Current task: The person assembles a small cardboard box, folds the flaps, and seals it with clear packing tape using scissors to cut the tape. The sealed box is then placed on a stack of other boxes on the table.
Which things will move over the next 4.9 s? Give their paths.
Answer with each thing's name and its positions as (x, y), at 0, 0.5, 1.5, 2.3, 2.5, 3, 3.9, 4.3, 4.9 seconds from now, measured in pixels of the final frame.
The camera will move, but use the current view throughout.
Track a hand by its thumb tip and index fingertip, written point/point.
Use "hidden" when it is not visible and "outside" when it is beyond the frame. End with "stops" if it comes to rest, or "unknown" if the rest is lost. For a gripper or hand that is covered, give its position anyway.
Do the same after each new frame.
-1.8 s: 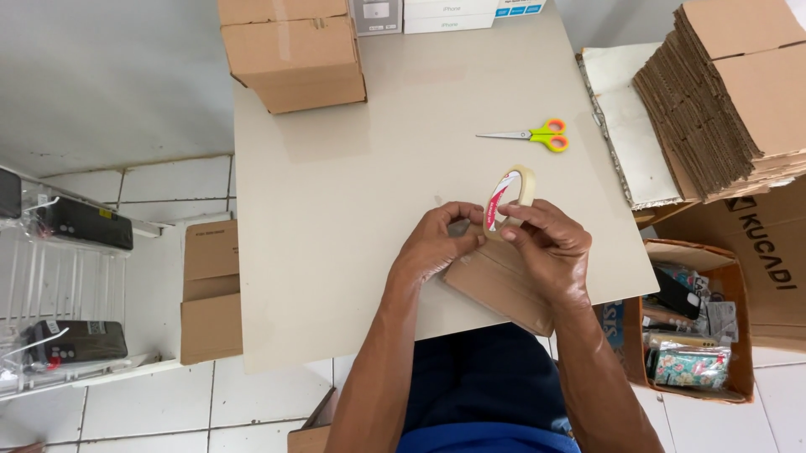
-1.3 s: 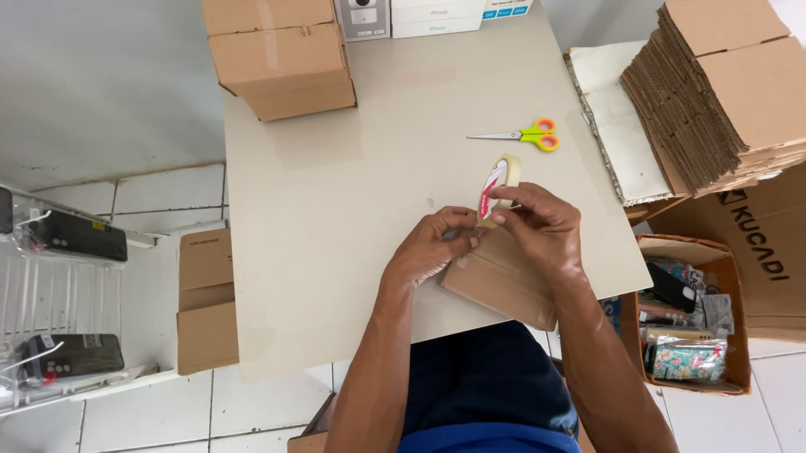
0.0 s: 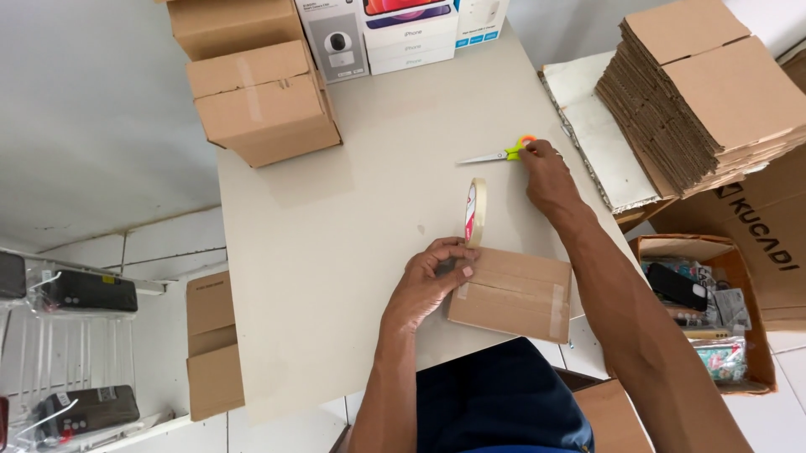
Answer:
small cardboard box: (511, 293) (506, 271) (504, 264) (504, 263) (504, 264) (504, 268) (499, 271) (507, 262) (511, 264)
roll of clear tape: (475, 211) (461, 198) (453, 193) (454, 188) (449, 189) (453, 191) (449, 167) (452, 182) (452, 182)
yellow and orange scissors: (509, 154) (520, 170) (540, 249) (519, 241) (541, 222) (520, 186) stops
left hand: (475, 272)/(478, 257) (470, 256)/(468, 240) (464, 263)/(462, 233) (473, 263)/(461, 227) (469, 266)/(458, 226) (470, 269)/(458, 229) (467, 279)/(461, 229) (467, 274)/(460, 232) (465, 246)/(459, 232)
right hand: (538, 170)/(522, 157) (547, 181)/(536, 173) (574, 257)/(541, 241) (550, 246)/(525, 232) (567, 229)/(543, 214) (521, 174)/(518, 172) (458, 192)/(455, 182) (479, 282)/(475, 274) (457, 307)/(465, 274)

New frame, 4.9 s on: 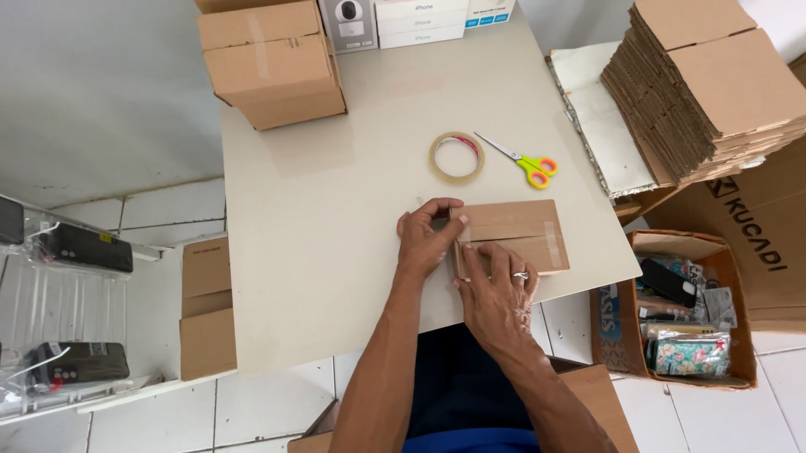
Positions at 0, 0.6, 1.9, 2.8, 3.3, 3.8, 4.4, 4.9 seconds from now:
small cardboard box: (510, 239) (509, 239) (472, 259) (423, 254) (423, 257) (417, 251) (393, 232) (398, 236)
left hand: (466, 219)/(461, 206) (470, 232)/(462, 204) (390, 217)/(432, 214) (402, 282)/(404, 267) (407, 282)/(407, 272) (395, 274)/(361, 241) (356, 253)/(325, 233) (371, 261)/(335, 240)
right hand: (454, 279)/(464, 247) (456, 280)/(476, 247) (523, 289)/(542, 240) (477, 253)/(458, 244) (448, 271)/(448, 252) (458, 263)/(471, 222) (444, 270)/(450, 236) (450, 267)/(454, 241)

